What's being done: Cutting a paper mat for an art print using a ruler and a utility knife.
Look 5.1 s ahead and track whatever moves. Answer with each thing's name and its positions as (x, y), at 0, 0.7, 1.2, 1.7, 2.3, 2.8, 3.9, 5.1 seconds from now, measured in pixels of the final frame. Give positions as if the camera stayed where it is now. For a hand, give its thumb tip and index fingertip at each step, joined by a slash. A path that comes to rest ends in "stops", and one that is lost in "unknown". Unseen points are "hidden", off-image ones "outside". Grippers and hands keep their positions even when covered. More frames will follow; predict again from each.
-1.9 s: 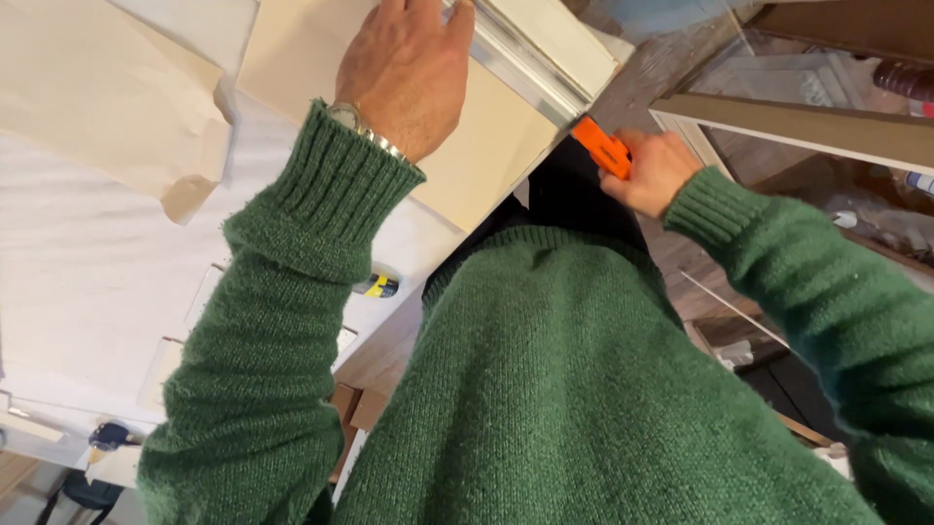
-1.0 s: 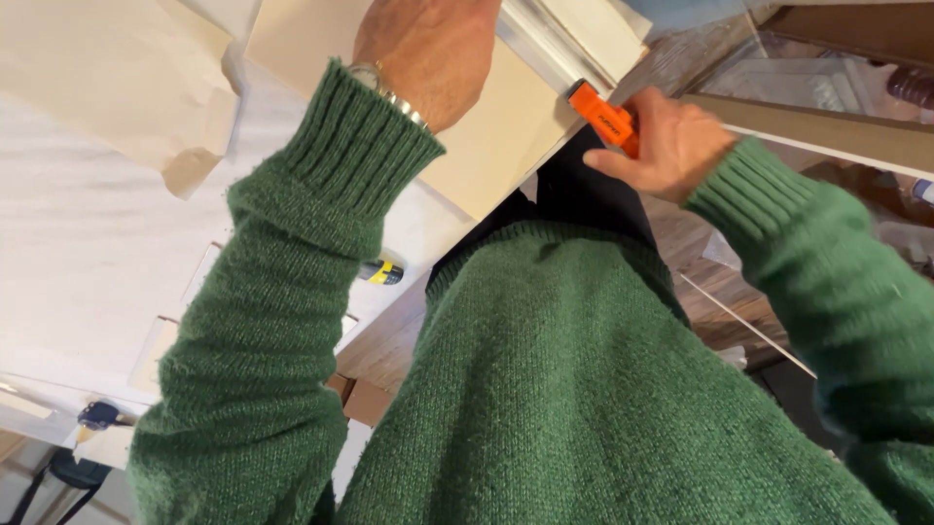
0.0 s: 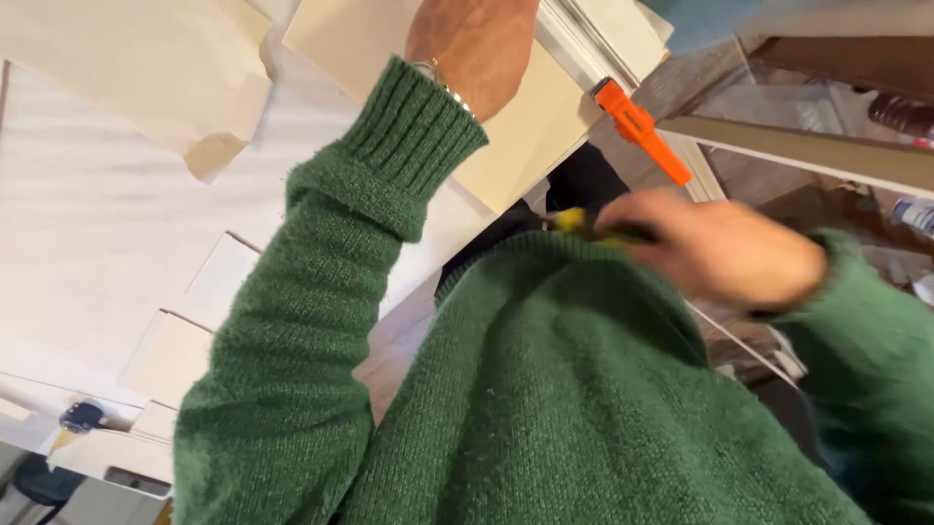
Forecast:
yellow and black utility knife: (601, 227) outside outside outside (802, 55) outside outside outside
right hand: (625, 260)/(605, 212) outside outside outside (786, 85)/(807, 32) (631, 25)/outside outside outside

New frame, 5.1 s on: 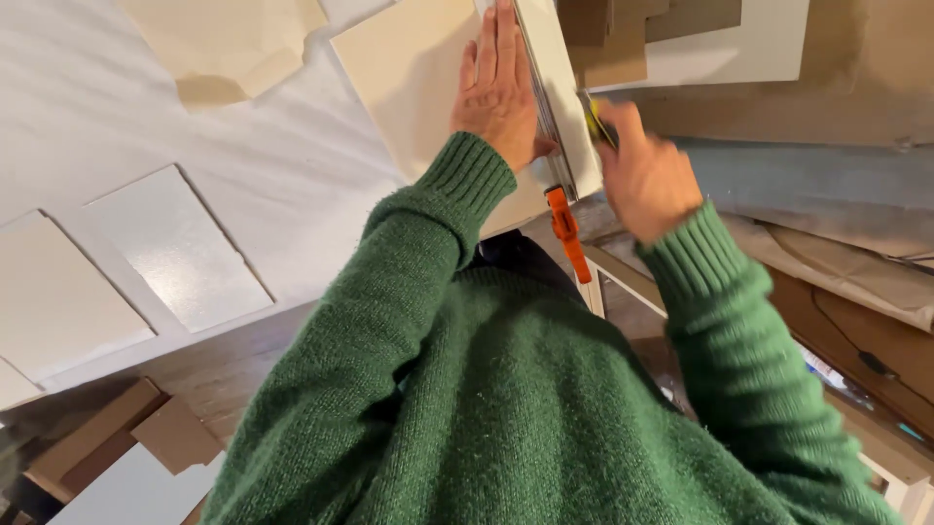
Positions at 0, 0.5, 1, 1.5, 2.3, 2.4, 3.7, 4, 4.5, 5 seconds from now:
yellow and black utility knife: (600, 125) outside (532, 7) (600, 212) (545, 0) outside (635, 263) (622, 137) (552, 0) outside
left hand: (557, 152)/(508, 26) (563, 149)/(512, 21) (563, 150)/(523, 25) (566, 150)/(516, 27) (564, 148)/(518, 17) (564, 147)/(516, 17) (560, 134)/(514, 20) (563, 145)/(515, 24) (575, 161)/(531, 34) (582, 162)/(533, 35)
right hand: (601, 153)/(607, 112) (532, 6)/outside (540, 32)/outside (613, 238)/(609, 207) (547, 26)/outside (540, 14)/outside (638, 280)/(638, 257) (620, 168)/(629, 129) (552, 28)/outside (551, 24)/outside

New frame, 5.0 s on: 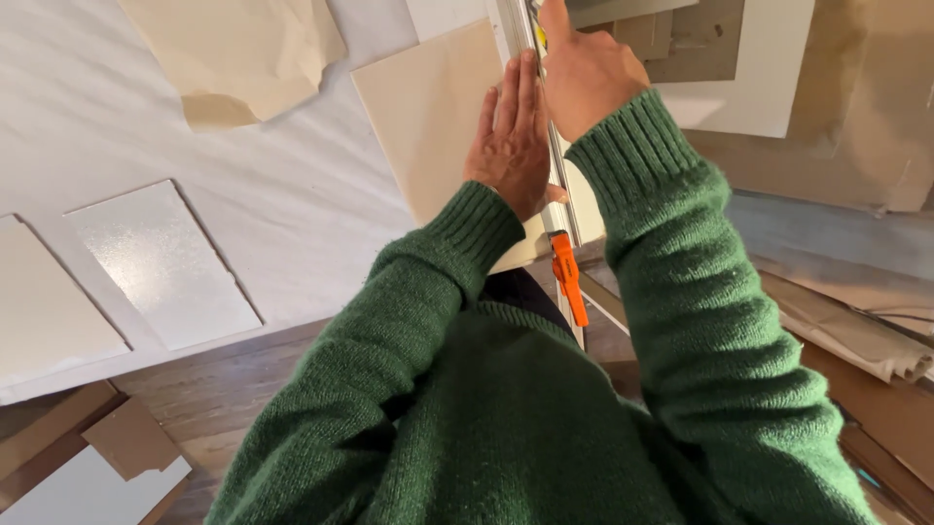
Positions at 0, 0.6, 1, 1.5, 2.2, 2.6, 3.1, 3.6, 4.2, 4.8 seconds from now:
yellow and black utility knife: (541, 32) (597, 257) (629, 284) (562, 43) (546, 27) (592, 193) (645, 265) (560, 31) (546, 22) (605, 300)
left hand: (567, 197)/(529, 71) (568, 191)/(532, 68) (567, 189)/(529, 67) (566, 182)/(540, 55) (568, 186)/(535, 57) (569, 177)/(538, 53) (568, 179)/(528, 54) (567, 182)/(534, 53) stops
right hand: (547, 63)/(555, 13) (605, 286)/(602, 257) (631, 301)/(636, 274) (559, 71)/(572, 29) (551, 53)/(559, 21) (605, 223)/(602, 193) (642, 284)/(650, 255) (558, 62)/(570, 17) (557, 51)/(555, 18) (623, 322)/(616, 298)

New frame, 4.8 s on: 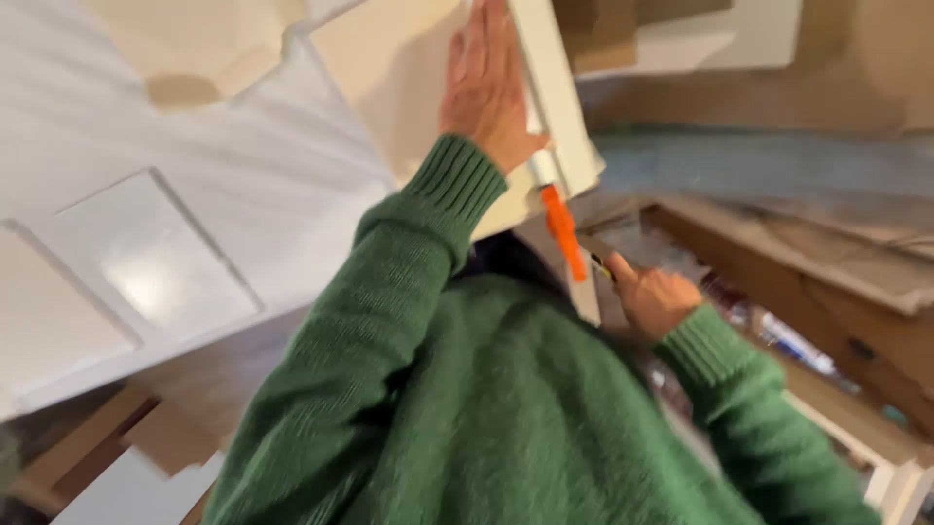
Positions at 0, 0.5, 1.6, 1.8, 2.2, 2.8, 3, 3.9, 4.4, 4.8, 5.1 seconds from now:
yellow and black utility knife: (603, 268) (584, 66) (557, 129) (575, 190) (639, 236) (630, 185) (614, 145) outside (582, 164) (607, 255) (664, 218)
left hand: (553, 150)/(502, 24) (550, 142)/(500, 21) (535, 126)/(499, 17) (547, 148)/(495, 19) (545, 127)/(497, 22) (517, 49)/(494, 10) (519, 56)/outside (539, 121)/(505, 9) (551, 114)/(512, 1) (546, 110)/(504, 3) (549, 115)/(503, 1)
right hand: (623, 289)/(614, 265) (588, 94)/(600, 49) (571, 156)/(565, 123) (598, 223)/(589, 189) (627, 268)/(644, 242) (607, 200)/(626, 187) (604, 167)/(628, 132) (527, 12)/outside (598, 196)/(588, 160) (631, 286)/(614, 263) (657, 241)/(664, 220)

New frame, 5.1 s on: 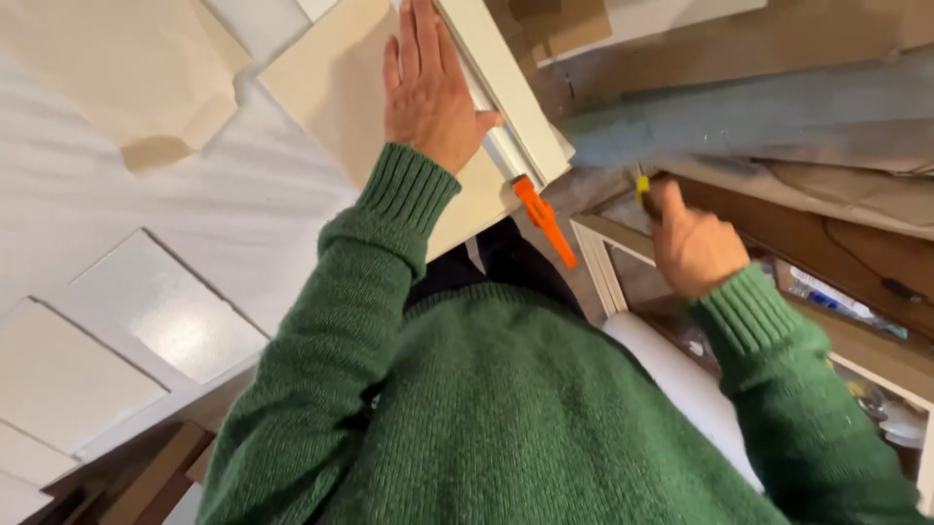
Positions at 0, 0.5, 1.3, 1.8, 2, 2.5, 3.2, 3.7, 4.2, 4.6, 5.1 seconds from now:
yellow and black utility knife: (649, 198) (539, 120) outside (536, 155) (585, 216) (552, 117) (556, 105) outside outside (518, 133) (574, 145)
left hand: (504, 117)/(429, 14) (498, 115)/(426, 12) (496, 111)/outside (496, 106)/(426, 1) (498, 112)/(425, 5) (495, 111)/(417, 7) (494, 111)/(417, 10) (490, 109)/outside (492, 109)/outside (490, 108)/outside (492, 108)/(413, 4)
right hand: (646, 225)/(651, 200) (547, 149)/(539, 106) outside (563, 186)/(545, 154) (598, 233)/(592, 198) (539, 147)/(561, 120) (541, 133)/(567, 108) (448, 11)/outside outside (539, 158)/(523, 127) (560, 175)/(587, 152)

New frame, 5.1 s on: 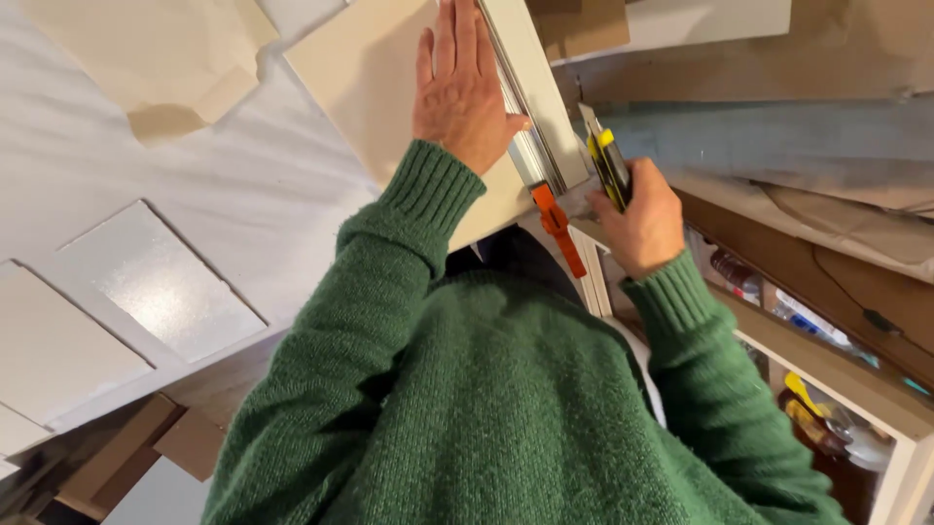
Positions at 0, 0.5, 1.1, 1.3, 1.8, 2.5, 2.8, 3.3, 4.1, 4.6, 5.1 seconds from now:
yellow and black utility knife: (610, 166) (602, 137) (634, 125) (626, 86) outside (586, 25) (584, 76) (653, 107) (375, 254) (305, 235) (305, 235)
narrow cream mat board strip: hidden hidden hidden hidden (559, 171) (559, 171) (551, 77) (622, 96) (237, 280) (67, 253) (43, 239)
left hand: (532, 122)/(468, 10) (532, 122)/(468, 14) (534, 121)/(470, 12) (534, 122)/(472, 13) (532, 118)/outside (529, 122)/(473, 7) (535, 118)/(472, 2) (539, 103)/(483, 18) (265, 275)/(251, 269) (106, 266)/(67, 260) (123, 223)/(61, 214)
right hand: (593, 194)/(622, 174) (576, 168)/(609, 148) (615, 149)/(634, 145) (620, 113)/(634, 85) (497, 13)/outside (550, 76)/(594, 36) (561, 114)/(603, 87) (608, 136)/(633, 131) (372, 260)/(384, 234) (342, 252)/(345, 228) (470, 207)/(484, 193)

